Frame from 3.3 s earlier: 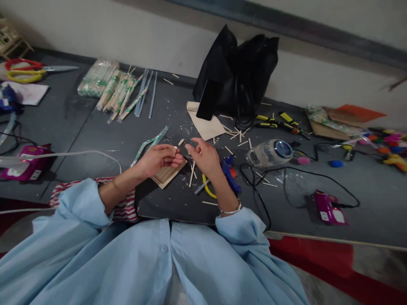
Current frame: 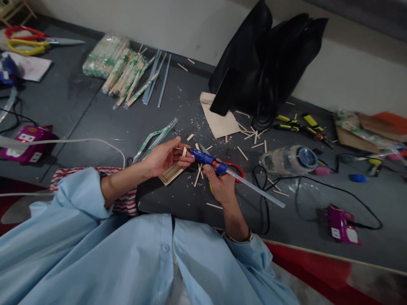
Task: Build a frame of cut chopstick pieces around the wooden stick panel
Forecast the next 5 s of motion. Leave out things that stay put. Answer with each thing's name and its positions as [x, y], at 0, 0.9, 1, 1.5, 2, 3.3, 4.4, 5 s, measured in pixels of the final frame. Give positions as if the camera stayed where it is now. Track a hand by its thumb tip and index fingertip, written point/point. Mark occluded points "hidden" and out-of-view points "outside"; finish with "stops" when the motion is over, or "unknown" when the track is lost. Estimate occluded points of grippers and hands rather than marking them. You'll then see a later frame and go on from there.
blue hot glue gun: [208, 160] [207, 161] [207, 161] [206, 161] [206, 162] [234, 175] stops
small block of short chopstick pieces: [184, 152] [184, 151] [184, 151] [183, 150] [183, 148] [179, 144] [184, 147] [183, 148]
left hand: [180, 136]/[190, 148] [179, 137]/[189, 148] [179, 136]/[189, 147] [178, 136]/[188, 146] [178, 136]/[188, 146] [176, 131]/[185, 138] [178, 133]/[185, 143] [179, 135]/[185, 145]
right hand: [205, 164]/[205, 170] [204, 165]/[205, 170] [204, 165]/[205, 170] [203, 166]/[205, 172] [202, 167]/[202, 169] [234, 161]/[232, 158] [186, 149]/[185, 150] [183, 151]/[183, 153]

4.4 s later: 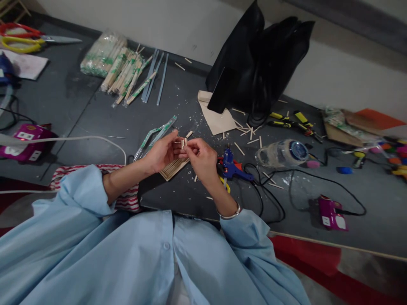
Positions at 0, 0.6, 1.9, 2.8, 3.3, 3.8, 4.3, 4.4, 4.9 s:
left hand: [177, 131]/[185, 140] [179, 132]/[185, 142] [180, 136]/[186, 144] [181, 135]/[190, 145] [183, 135]/[190, 146] [185, 140]/[192, 145] [189, 142]/[192, 147] stops
right hand: [186, 146]/[185, 146] [183, 148]/[183, 150] [183, 152]/[181, 143] stops

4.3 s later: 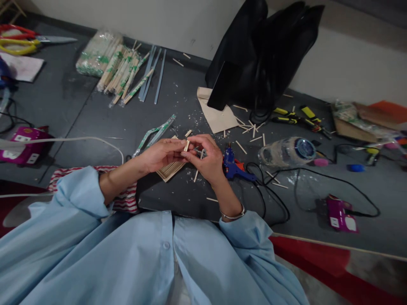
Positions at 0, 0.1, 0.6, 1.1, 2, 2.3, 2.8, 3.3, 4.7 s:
small block of short chopstick pieces: [186, 147] [186, 147] [186, 147] [186, 146] [187, 144] [187, 145] [187, 146] [189, 142] [174, 139]
left hand: [187, 142]/[191, 146] [187, 142]/[190, 147] [185, 143]/[189, 146] [182, 137]/[191, 145] [192, 147]/[189, 151] [190, 147]/[188, 152] [190, 148]/[187, 153] [184, 134]/[191, 142] [176, 127]/[175, 131]
right hand: [181, 152]/[186, 140] [181, 152]/[186, 140] [181, 152]/[185, 141] [182, 151]/[187, 141] [186, 150]/[185, 137] [187, 149]/[184, 140] [186, 149]/[184, 140] [185, 147]/[188, 134] [207, 135]/[202, 133]

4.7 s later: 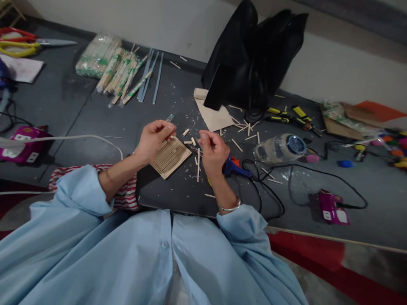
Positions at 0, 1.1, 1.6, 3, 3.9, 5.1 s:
small block of short chopstick pieces: [172, 137] hidden hidden [178, 140] [186, 138] [189, 139]
left hand: [175, 125]/[174, 130] [173, 120]/[199, 149] [174, 125]/[204, 151] [179, 144]/[185, 139] [187, 140]/[188, 134] [189, 144]/[187, 142]
right hand: [204, 133]/[199, 132] [185, 141]/[188, 137] [198, 137]/[190, 137] [195, 140]/[191, 141] [191, 139]/[190, 141] [188, 141]/[189, 138]

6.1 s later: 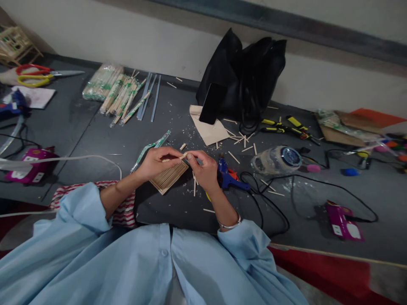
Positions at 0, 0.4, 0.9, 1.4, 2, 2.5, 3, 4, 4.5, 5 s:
small block of short chopstick pieces: [183, 157] [180, 151] [179, 151] [172, 141] [173, 140] [172, 145] stops
long chopstick piece: [195, 185] [195, 185] [195, 185] [195, 185] [195, 185] [195, 185] [194, 187] [198, 173] [196, 199] [196, 199]
medium chopstick piece: [209, 211] [209, 211] [209, 211] [209, 211] [209, 211] [209, 211] [209, 211] [211, 184] [211, 168] [208, 163]
left hand: [182, 160]/[182, 158] [178, 149]/[176, 149] [176, 148]/[176, 149] [169, 141]/[168, 143] [170, 142]/[169, 139] [168, 142]/[171, 140] [188, 172]/[191, 171] [193, 174]/[195, 166] [189, 169]/[195, 168] [189, 170]/[191, 169]
right hand: [188, 154]/[185, 155] [200, 151]/[199, 162] [188, 155]/[189, 153] [209, 149]/[205, 162] [203, 143]/[202, 152] [206, 141]/[200, 139] [209, 140]/[204, 135] [208, 194]/[209, 196] [209, 157]/[209, 149] [208, 153]/[208, 148]

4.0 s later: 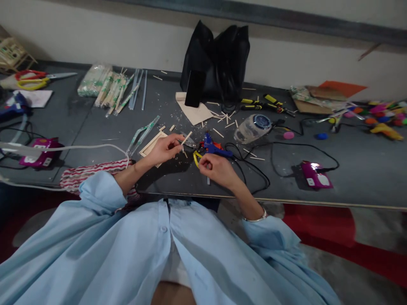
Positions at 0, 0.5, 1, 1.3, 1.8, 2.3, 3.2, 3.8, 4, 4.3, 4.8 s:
long chopstick piece: [186, 140] [187, 163] stops
medium chopstick piece: [199, 151] [198, 137] [195, 135] [196, 135] [193, 136] [187, 140] [185, 135] [187, 135] [187, 137] [186, 137] [192, 137]
short chopstick piece: [186, 154] [186, 154] [186, 154] [186, 148] [186, 138] [186, 147] [185, 145] stops
left hand: [184, 148]/[185, 142] [181, 148]/[187, 147] [181, 149]/[184, 148] [185, 154]/[186, 155] [187, 141]/[184, 141] [190, 143]/[188, 145] [185, 140]/[187, 141] [188, 142]/[188, 145] [189, 143]/[188, 146] [188, 143]/[189, 147] [189, 145]/[187, 151]
right hand: [200, 165]/[201, 167] [196, 130]/[195, 125] [195, 128]/[195, 125] [196, 128]/[196, 125] [195, 129]/[195, 126] [187, 133]/[187, 132] [183, 147]/[181, 129] [187, 139]/[184, 127] [187, 139]/[183, 129] [186, 140]/[183, 130] [192, 136]/[191, 130]

